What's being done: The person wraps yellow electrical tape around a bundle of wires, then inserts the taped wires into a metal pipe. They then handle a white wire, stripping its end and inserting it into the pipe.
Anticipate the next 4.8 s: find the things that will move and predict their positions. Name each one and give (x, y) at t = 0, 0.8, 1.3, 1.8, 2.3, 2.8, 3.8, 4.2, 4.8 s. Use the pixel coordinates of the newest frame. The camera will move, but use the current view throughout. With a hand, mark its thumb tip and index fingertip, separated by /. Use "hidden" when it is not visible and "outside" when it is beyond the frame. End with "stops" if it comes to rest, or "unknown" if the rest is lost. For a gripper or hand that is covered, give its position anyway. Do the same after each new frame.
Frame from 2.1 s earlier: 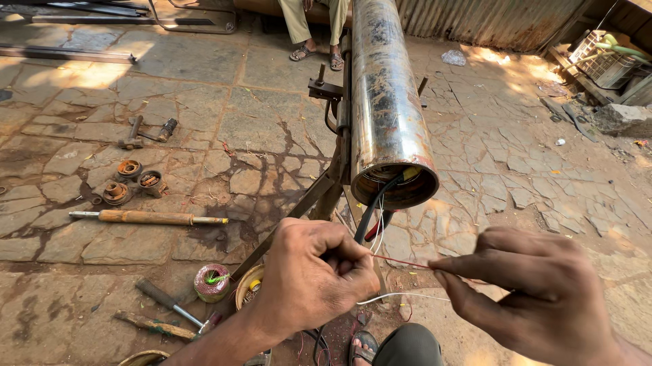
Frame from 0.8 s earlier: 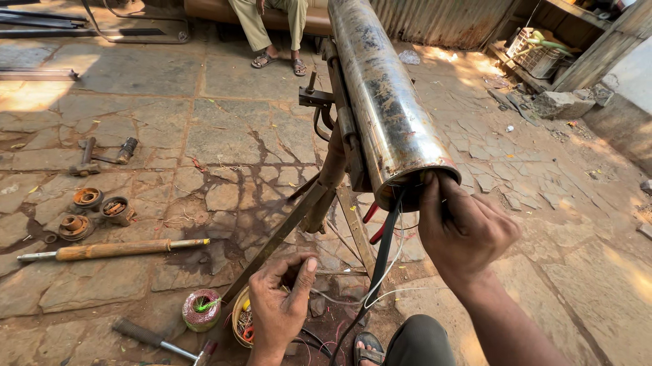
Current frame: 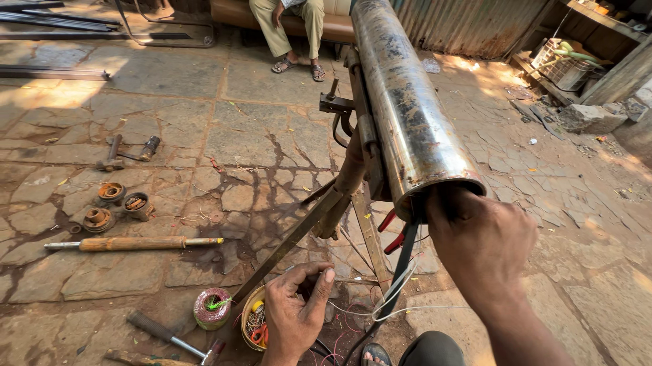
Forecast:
white wire: (387, 298) (402, 291) (415, 240) (410, 232) (407, 251) (455, 342) (373, 243) (372, 203) (379, 204)
thin red wire: (421, 239) (433, 245) (430, 242) hidden hidden hidden hidden hidden hidden
black cable with yellow tape: (404, 254) (409, 253) (410, 235) (406, 234) (406, 251) (409, 277) (378, 233) (325, 313) (317, 302)
left hand: (330, 271)/(328, 268) (401, 273)/(394, 263) (422, 257)/(407, 258) (422, 259)/(408, 265) (412, 283)/(408, 301) outside (364, 243)/(363, 221) (363, 203)/(366, 193) (365, 203)/(366, 194)
right hand: (431, 194)/(442, 211) (460, 202)/(464, 202) (445, 204)/(453, 215) (440, 196)/(435, 191) (432, 191)/(446, 191) (420, 190)/(424, 178) (409, 199)/(416, 195) (412, 198)/(398, 187) (427, 208)/(424, 196)

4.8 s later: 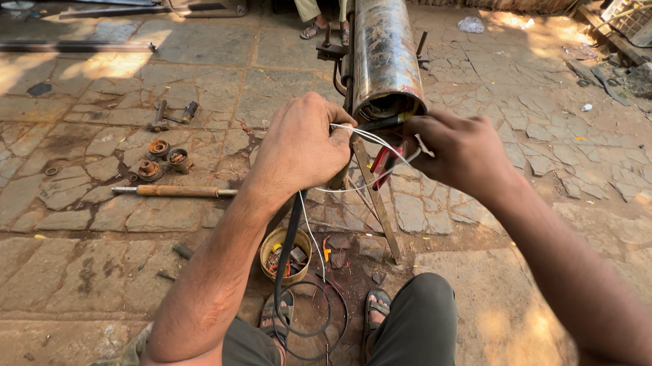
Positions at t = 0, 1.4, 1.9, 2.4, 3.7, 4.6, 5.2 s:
white wire: (359, 132) (348, 142) (368, 125) (359, 133) (368, 183) (291, 224) (353, 228)
thin red wire: hidden (381, 119) (391, 151) (401, 179) (406, 176) (372, 209) (385, 147)
black cable with yellow tape: (298, 203) (372, 141) (301, 220) (313, 205) (350, 183) stops
left hand: (345, 129)/(349, 125) (351, 150)/(341, 151) (358, 132)/(356, 124) (361, 136)/(358, 132) (362, 202)/(362, 198) (369, 223)/(364, 225) (349, 247)/(347, 257)
right hand: (406, 140)/(405, 129) (415, 105)/(399, 82) (418, 103)/(420, 86) (413, 193)/(420, 193) (454, 157)/(437, 157) (382, 200)/(375, 191) (398, 183)/(399, 165)

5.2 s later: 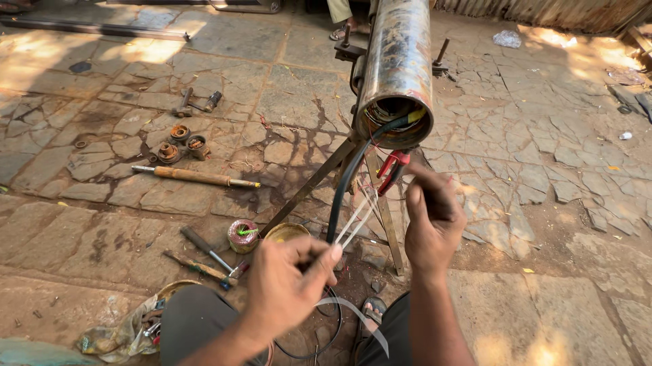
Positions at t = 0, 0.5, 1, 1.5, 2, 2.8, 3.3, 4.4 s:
white wire: (349, 229) (339, 162) (350, 207) (389, 152) (400, 164) (404, 175) (406, 182) hidden
thin red wire: (392, 150) (405, 154) (416, 156) (424, 159) (464, 146) (427, 184) (405, 185) (400, 191)
black cable with yellow tape: (343, 183) (343, 183) (343, 183) (343, 183) (343, 183) (359, 147) (354, 153) (362, 161)
left hand: (343, 247)/(340, 257) (372, 141)/(367, 154) (373, 143)/(376, 161) (398, 163)/(398, 177) (405, 182)/(403, 189) (406, 200)/(405, 197) (404, 206)/(399, 206) (409, 210)/(404, 211)
right hand: (402, 188)/(405, 170) (345, 185)/(348, 176) (366, 190)/(363, 173) (445, 180)/(452, 177) (463, 172)/(487, 145) (450, 152)/(453, 145) (431, 130)/(443, 151) (405, 140)/(433, 155)

